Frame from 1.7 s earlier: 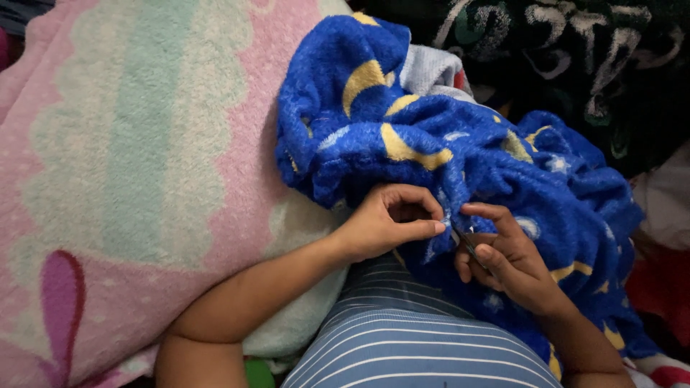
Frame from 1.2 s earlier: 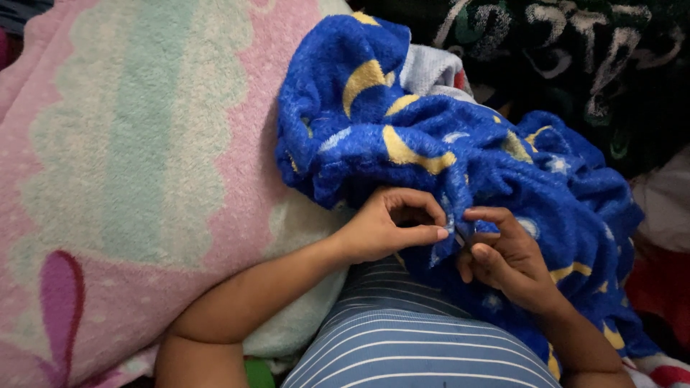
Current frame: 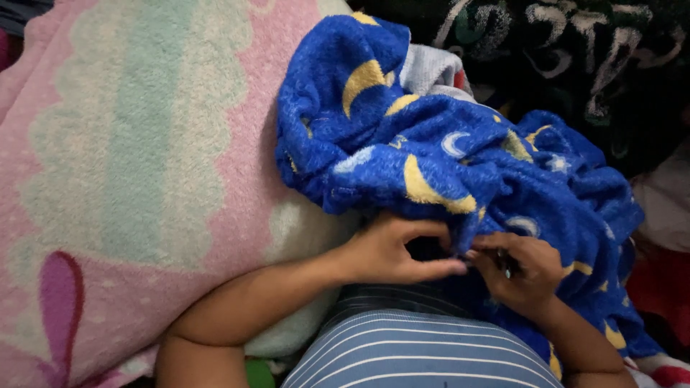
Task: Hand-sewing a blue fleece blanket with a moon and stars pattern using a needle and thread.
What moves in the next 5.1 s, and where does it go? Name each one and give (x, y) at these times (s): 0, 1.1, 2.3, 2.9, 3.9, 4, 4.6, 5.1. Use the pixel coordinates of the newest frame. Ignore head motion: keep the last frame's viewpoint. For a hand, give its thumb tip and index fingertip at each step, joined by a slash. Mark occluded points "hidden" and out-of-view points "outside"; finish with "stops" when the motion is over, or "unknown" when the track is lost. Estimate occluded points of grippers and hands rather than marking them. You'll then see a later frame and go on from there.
small metal thread snips: (503, 264) (468, 260) (471, 248) (493, 265) (495, 252) (498, 256) (467, 250) (468, 250)
left hand: (460, 268)/(452, 251) (447, 229)/(442, 229) (450, 235)/(451, 228) (450, 241)/(450, 231) (451, 246)/(444, 245) (447, 237)/(442, 238) (446, 233)/(438, 232) (446, 235)/(445, 227)
right hand: (466, 245)/(473, 239) (480, 268)/(456, 240) (482, 252)/(465, 228) (485, 272)/(469, 228) (470, 242)/(473, 224) (502, 261)/(495, 231) (480, 254)/(459, 228) (479, 254)/(456, 228)

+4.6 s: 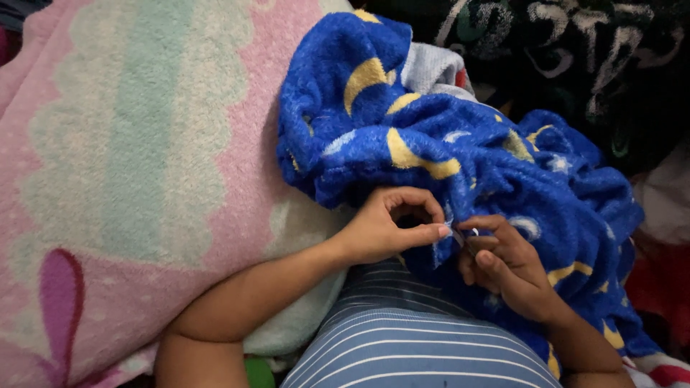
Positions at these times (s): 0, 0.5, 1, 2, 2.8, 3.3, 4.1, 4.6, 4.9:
small metal thread snips: (470, 249) (470, 249) (474, 246) (497, 267) (466, 271) (467, 244) (470, 241) (503, 260) (497, 267)
left hand: (449, 232)/(441, 231) (449, 234)/(448, 226) (450, 239)/(449, 233) (462, 258)/(449, 241) (448, 232)/(443, 226) (447, 228)/(443, 222) (450, 236)/(453, 226) (451, 242)/(455, 233) (460, 269)/(457, 249)
right hand: (483, 253)/(461, 227) (482, 253)/(459, 227) (484, 249)/(468, 231) (468, 255)/(474, 244) (468, 282)/(457, 255) (477, 254)/(463, 226) (477, 248)/(466, 228) (472, 260)/(485, 224) (469, 257)/(476, 247)

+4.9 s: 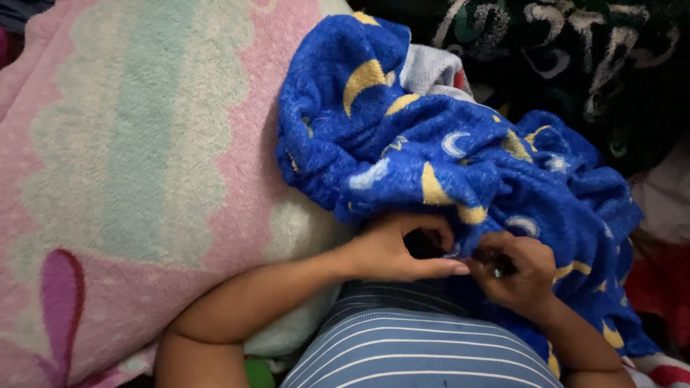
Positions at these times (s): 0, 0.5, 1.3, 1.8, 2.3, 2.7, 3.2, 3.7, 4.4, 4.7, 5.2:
small metal thread snips: (496, 266) (492, 256) (469, 259) (465, 244) stops
left hand: (459, 268)/(456, 248) (454, 253)/(454, 246) (447, 229)/(442, 230) (447, 230)/(439, 227) (448, 228)/(438, 225) (446, 229)/(444, 219) stops
right hand: (468, 257)/(475, 247) (469, 252)/(469, 244) (473, 268)/(463, 251) (476, 253)/(459, 229) (478, 254)/(459, 226) (478, 255)/(460, 222) stops

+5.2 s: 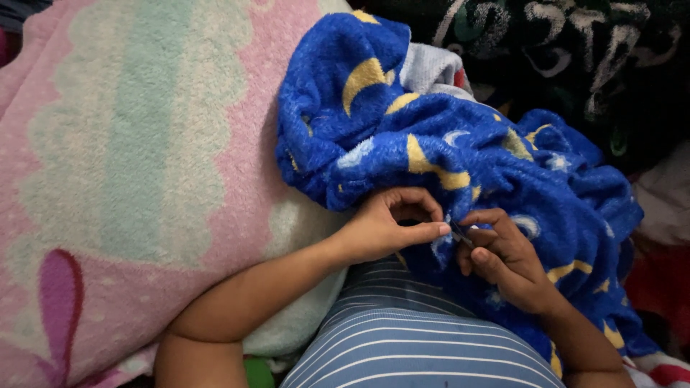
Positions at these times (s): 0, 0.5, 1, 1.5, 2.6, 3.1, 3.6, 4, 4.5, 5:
small metal thread snips: (468, 241) (472, 243) (467, 244) (465, 245) (500, 261) (500, 259) (507, 260) (509, 255) (462, 248) (462, 244)
left hand: (445, 230)/(444, 223) (444, 228)/(444, 222) (444, 230)/(443, 222) (446, 233)/(444, 226) (462, 267)/(453, 240) (454, 239)/(448, 226) (449, 239)/(448, 230) (446, 234)/(440, 230) (445, 228)/(438, 223) (444, 228)/(438, 222)
right hand: (476, 248)/(461, 218) (481, 246)/(461, 222) (476, 252)/(457, 224) (473, 253)/(461, 226) (464, 256)/(479, 235) (465, 248)/(469, 237) (474, 244)/(477, 240) (488, 257)/(493, 230) (473, 261)/(457, 231) (472, 255)/(457, 229)

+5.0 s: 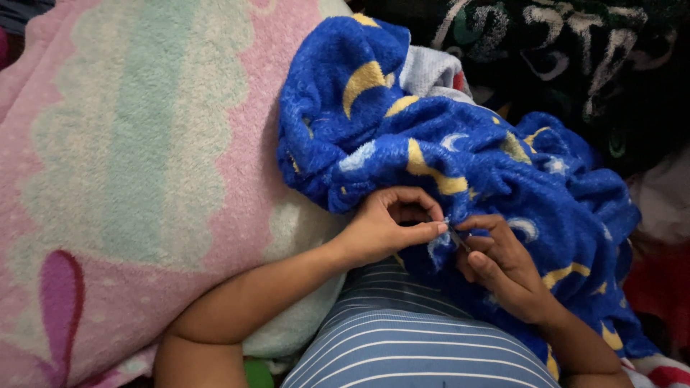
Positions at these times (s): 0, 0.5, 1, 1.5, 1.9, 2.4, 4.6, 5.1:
small metal thread snips: (464, 246) (466, 245) (467, 245) (467, 245) (468, 245) (483, 260) hidden outside
left hand: (446, 229)/(440, 223) (446, 231)/(440, 224) (446, 231)/(446, 221) (444, 231)/(442, 221) (447, 233)/(444, 223) (447, 233)/(445, 222) (451, 248)/(443, 245) (453, 248)/(442, 244)
right hand: (474, 256)/(458, 230) (476, 254)/(462, 230) (475, 252)/(465, 227) (476, 254)/(462, 229) (478, 253)/(464, 228) (482, 267)/(468, 231) outside outside

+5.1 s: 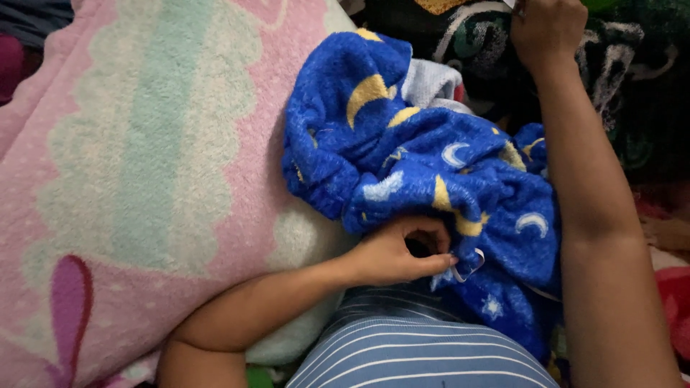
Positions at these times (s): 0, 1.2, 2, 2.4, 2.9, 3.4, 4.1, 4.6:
small metal thread snips: (519, 6) (467, 246) (470, 248) (469, 249) (464, 248) (488, 258) (491, 257) (472, 284)
left hand: (455, 263)/(444, 258) (439, 220)/(432, 216) (442, 228)/(438, 222) (443, 229)/(440, 223) (444, 235)/(439, 227) (456, 256)/(443, 241) (458, 249)/(443, 244) (448, 228)/(437, 232)
right hand: outside/(529, 12) (475, 242)/(443, 234) (473, 239)/(449, 241) (470, 240)/(452, 237) (468, 254)/(455, 243) (457, 249)/(463, 245) (459, 245)/(466, 242) (479, 288)/(441, 279)

